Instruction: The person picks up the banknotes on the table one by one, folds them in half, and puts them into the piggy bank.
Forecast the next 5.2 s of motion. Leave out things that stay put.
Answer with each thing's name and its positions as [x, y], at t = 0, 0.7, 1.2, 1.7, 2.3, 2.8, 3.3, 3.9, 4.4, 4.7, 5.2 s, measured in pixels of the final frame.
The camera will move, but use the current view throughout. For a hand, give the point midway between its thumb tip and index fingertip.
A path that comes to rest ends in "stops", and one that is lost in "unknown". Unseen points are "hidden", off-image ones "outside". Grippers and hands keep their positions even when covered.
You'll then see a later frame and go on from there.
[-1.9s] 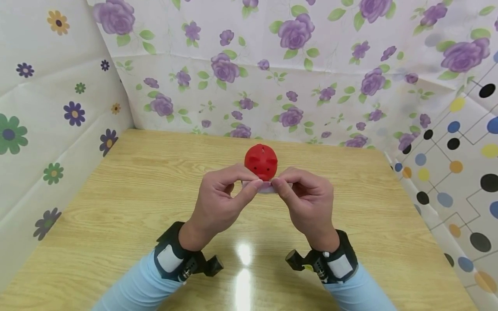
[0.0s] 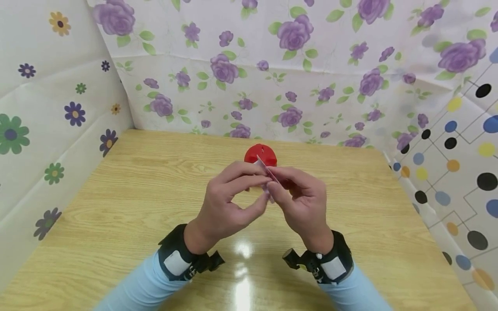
folded pink banknote: [268, 175] [266, 193] [267, 188] [266, 182] [260, 174] [266, 172] [266, 174] [265, 175] [265, 177] [266, 178] [266, 182]
left hand: [267, 185] [261, 185] [257, 181] [253, 175] [245, 163] [254, 176] [251, 172] [251, 173] [252, 175] [260, 180] [261, 183]
right hand: [267, 176] [262, 187] [268, 182] [274, 177] [267, 180] [273, 180] [275, 178] [273, 178] [267, 184] stops

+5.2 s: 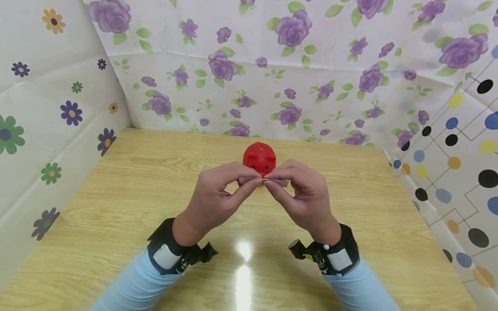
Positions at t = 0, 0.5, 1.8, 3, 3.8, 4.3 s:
folded pink banknote: [264, 181] [265, 183] [265, 173] [266, 178] [262, 171] [263, 179]
left hand: [259, 182] [259, 184] [249, 175] [256, 178] [248, 168] unknown
right hand: [263, 183] [263, 185] [276, 174] [267, 181] [272, 171] [268, 178]

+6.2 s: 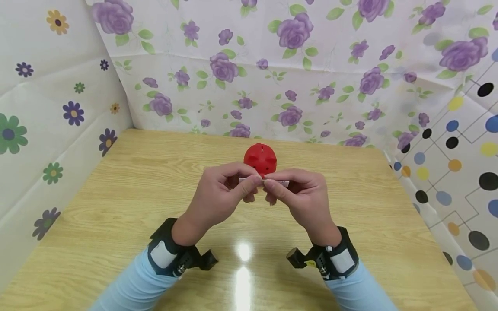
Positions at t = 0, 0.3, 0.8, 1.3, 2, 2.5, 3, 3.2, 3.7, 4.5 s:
folded pink banknote: [264, 181] [262, 179] [265, 176] [262, 174] [262, 172] [261, 169] [270, 157] [269, 148] [268, 141] [267, 145]
left hand: [258, 181] [256, 178] [255, 176] [252, 173] [249, 169] [248, 168] [244, 158] [249, 155] [259, 151] [260, 156]
right hand: [263, 182] [262, 181] [267, 175] [268, 174] [271, 171] [271, 170] [279, 156] [276, 147] [270, 137] [267, 140]

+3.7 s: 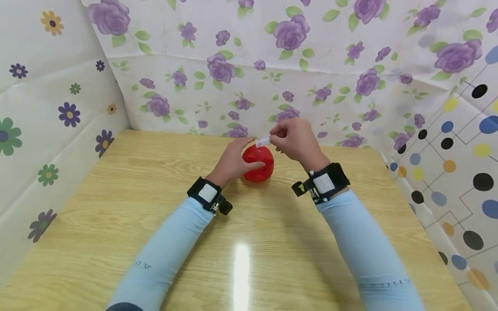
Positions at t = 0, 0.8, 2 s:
right hand: [267, 138] [264, 141] [255, 149]

